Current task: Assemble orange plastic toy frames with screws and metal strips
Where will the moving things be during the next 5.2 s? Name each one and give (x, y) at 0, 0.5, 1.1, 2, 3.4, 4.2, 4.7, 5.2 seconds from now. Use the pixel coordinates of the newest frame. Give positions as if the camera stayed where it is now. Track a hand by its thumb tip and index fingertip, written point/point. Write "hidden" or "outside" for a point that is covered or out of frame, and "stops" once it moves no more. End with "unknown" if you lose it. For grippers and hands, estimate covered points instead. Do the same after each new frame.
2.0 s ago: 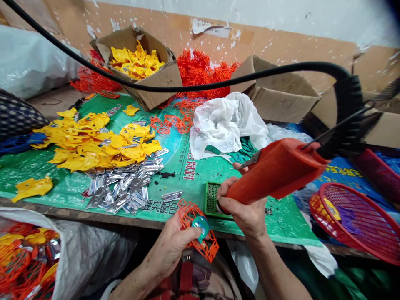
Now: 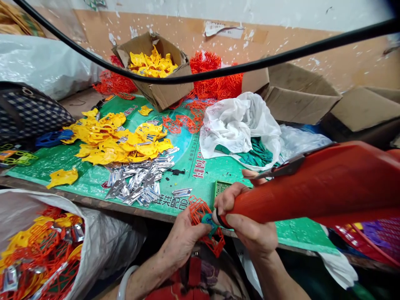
red electric screwdriver: (316, 187) (311, 168) (291, 174) (332, 184) (332, 197) (303, 174) (294, 175) (289, 175)
orange plastic toy frame with teal insert: (207, 226) (204, 221) (204, 218) (203, 217) stops
left hand: (218, 227)/(215, 211) (211, 222)/(210, 215) (211, 220)/(212, 210) (207, 219)/(208, 208) (211, 223)/(209, 209) (208, 216)/(208, 209) (208, 215)/(209, 208) (207, 213)/(207, 204)
right hand: (225, 215)/(240, 184) (239, 189)/(249, 178) (231, 197)/(238, 195) (259, 206)/(278, 170) (239, 218)/(256, 179) (232, 198)/(242, 188) (229, 199)/(236, 194) (228, 198)/(235, 193)

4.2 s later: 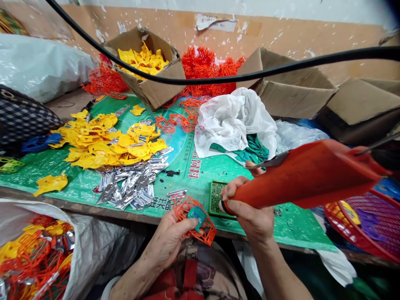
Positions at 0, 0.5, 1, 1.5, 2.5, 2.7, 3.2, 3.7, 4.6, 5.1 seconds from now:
red electric screwdriver: (297, 176) (287, 176) (282, 176) hidden hidden hidden (287, 158) (265, 71) stops
orange plastic toy frame with teal insert: (196, 220) (196, 220) (194, 219) (195, 219) (194, 222) (194, 223) (189, 236) (181, 236) (149, 218) (175, 222)
silver metal strip: (177, 194) (177, 194) (177, 194) (177, 194) (177, 194) (177, 194) (177, 194) (177, 194) (176, 192) (183, 227)
left hand: (202, 219)/(203, 211) (202, 218)/(204, 210) (201, 216)/(201, 206) (201, 214)/(200, 208) (201, 219)/(200, 215) (202, 220)/(200, 216) (194, 224)/(196, 213) (179, 217)/(185, 214) (153, 219)/(156, 201) (176, 221)/(184, 221)
right hand: (226, 201)/(236, 189) (222, 201)/(229, 196) (222, 200)/(229, 196) (234, 223)/(253, 179) (217, 234)/(233, 195) (212, 239)/(230, 207) (230, 182)/(244, 164) unknown

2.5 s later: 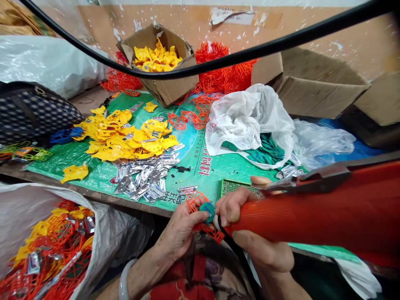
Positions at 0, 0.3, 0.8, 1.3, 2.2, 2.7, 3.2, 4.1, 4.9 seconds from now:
red electric screwdriver: hidden hidden (321, 156) (302, 62) stops
orange plastic toy frame with teal insert: (205, 217) (205, 217) (201, 230) (193, 229) (162, 209) (188, 215) (196, 220) (211, 225) (218, 226)
silver metal strip: (188, 190) (188, 190) (188, 190) (188, 190) (186, 187) (196, 220) (201, 230) hidden hidden
left hand: (213, 215)/(211, 211) (214, 216)/(211, 211) (206, 219)/(207, 209) (191, 211)/(197, 209) (167, 211)/(169, 194) (189, 214)/(196, 215) (198, 217)/(210, 221) (206, 257)/(219, 255) (208, 260)/(222, 256)
right hand: (234, 230)/(253, 192) (229, 233)/(249, 204) (246, 179)/(262, 162) unknown

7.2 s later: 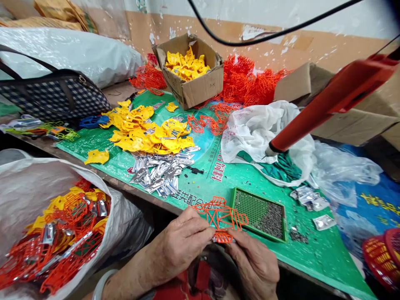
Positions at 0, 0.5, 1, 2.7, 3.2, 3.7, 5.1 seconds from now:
red electric screwdriver: (326, 106) (326, 106) (326, 106) hidden (333, 124) (317, 177) (328, 180)
orange plastic toy frame with teal insert: (219, 218) (220, 221) (221, 222) (206, 222) (208, 216) hidden (213, 211)
silver metal strip: (214, 238) hidden hidden (209, 211) (209, 205) hidden (215, 199)
left hand: (210, 237)/(218, 239) (208, 241)/(218, 242) (205, 232)/(211, 239) (215, 220)/(212, 231) (215, 210)/(216, 218) unknown
right hand: (231, 243)/(228, 234) (231, 246)/(227, 238) (228, 246)/(222, 240) unknown

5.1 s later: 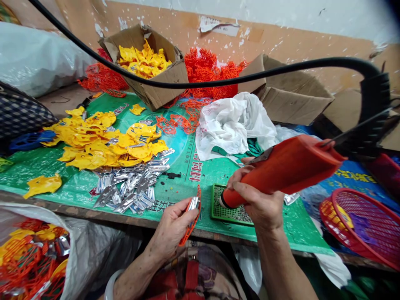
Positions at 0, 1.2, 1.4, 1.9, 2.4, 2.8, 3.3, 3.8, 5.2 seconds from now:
red electric screwdriver: (281, 170) (315, 170) (314, 167) (300, 162) (304, 164) (317, 168) (324, 172) (319, 173) (335, 179)
orange plastic toy frame with teal insert: (193, 217) (192, 220) (192, 219) (193, 219) (194, 219) (197, 210) (197, 210) (197, 211) (195, 213)
silver metal strip: (193, 204) (194, 206) (195, 206) (197, 207) (198, 208) (200, 212) (201, 213) (201, 214) (196, 204)
left hand: (200, 209)/(204, 203) (203, 211)/(204, 202) (204, 213)/(206, 205) (203, 217)/(205, 209) (202, 217)/(205, 212) (203, 220)/(207, 219) (204, 221)/(208, 221) (204, 222)/(208, 221) (202, 207)/(203, 196)
right hand: (231, 182)/(238, 182) (248, 182)/(263, 158) (250, 183)/(267, 156) (244, 179)/(257, 150) (244, 181)/(256, 149) (248, 187)/(262, 152) (249, 190)/(264, 164) (245, 188)/(259, 157) (259, 188)/(279, 159)

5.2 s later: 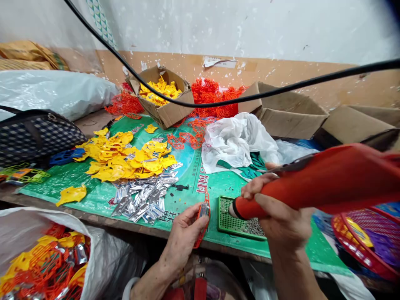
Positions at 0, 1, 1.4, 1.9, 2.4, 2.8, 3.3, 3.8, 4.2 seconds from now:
red electric screwdriver: (312, 183) (278, 187) (276, 188) (300, 176) (292, 187) (297, 189) (294, 193) (307, 212) (316, 170)
orange plastic toy frame with teal insert: (203, 222) (207, 224) (207, 224) (208, 227) (207, 236) (207, 238) (207, 237) (207, 236) (210, 230)
silver metal strip: (204, 212) (203, 214) (204, 213) (205, 217) (210, 221) (211, 221) (211, 221) (211, 221) (208, 225)
left hand: (210, 215)/(210, 205) (210, 210)/(212, 209) (208, 211)/(210, 217) (209, 215)/(212, 224) (212, 221)/(207, 229) (214, 223)/(211, 231) unknown
right hand: (255, 193)/(270, 169) (236, 196)/(244, 196) (233, 197)/(241, 193) (256, 191)/(267, 164) (241, 208)/(250, 181) (237, 211)/(246, 184) (222, 217)/(229, 208) (228, 221)/(244, 189) (256, 185)/(271, 160)

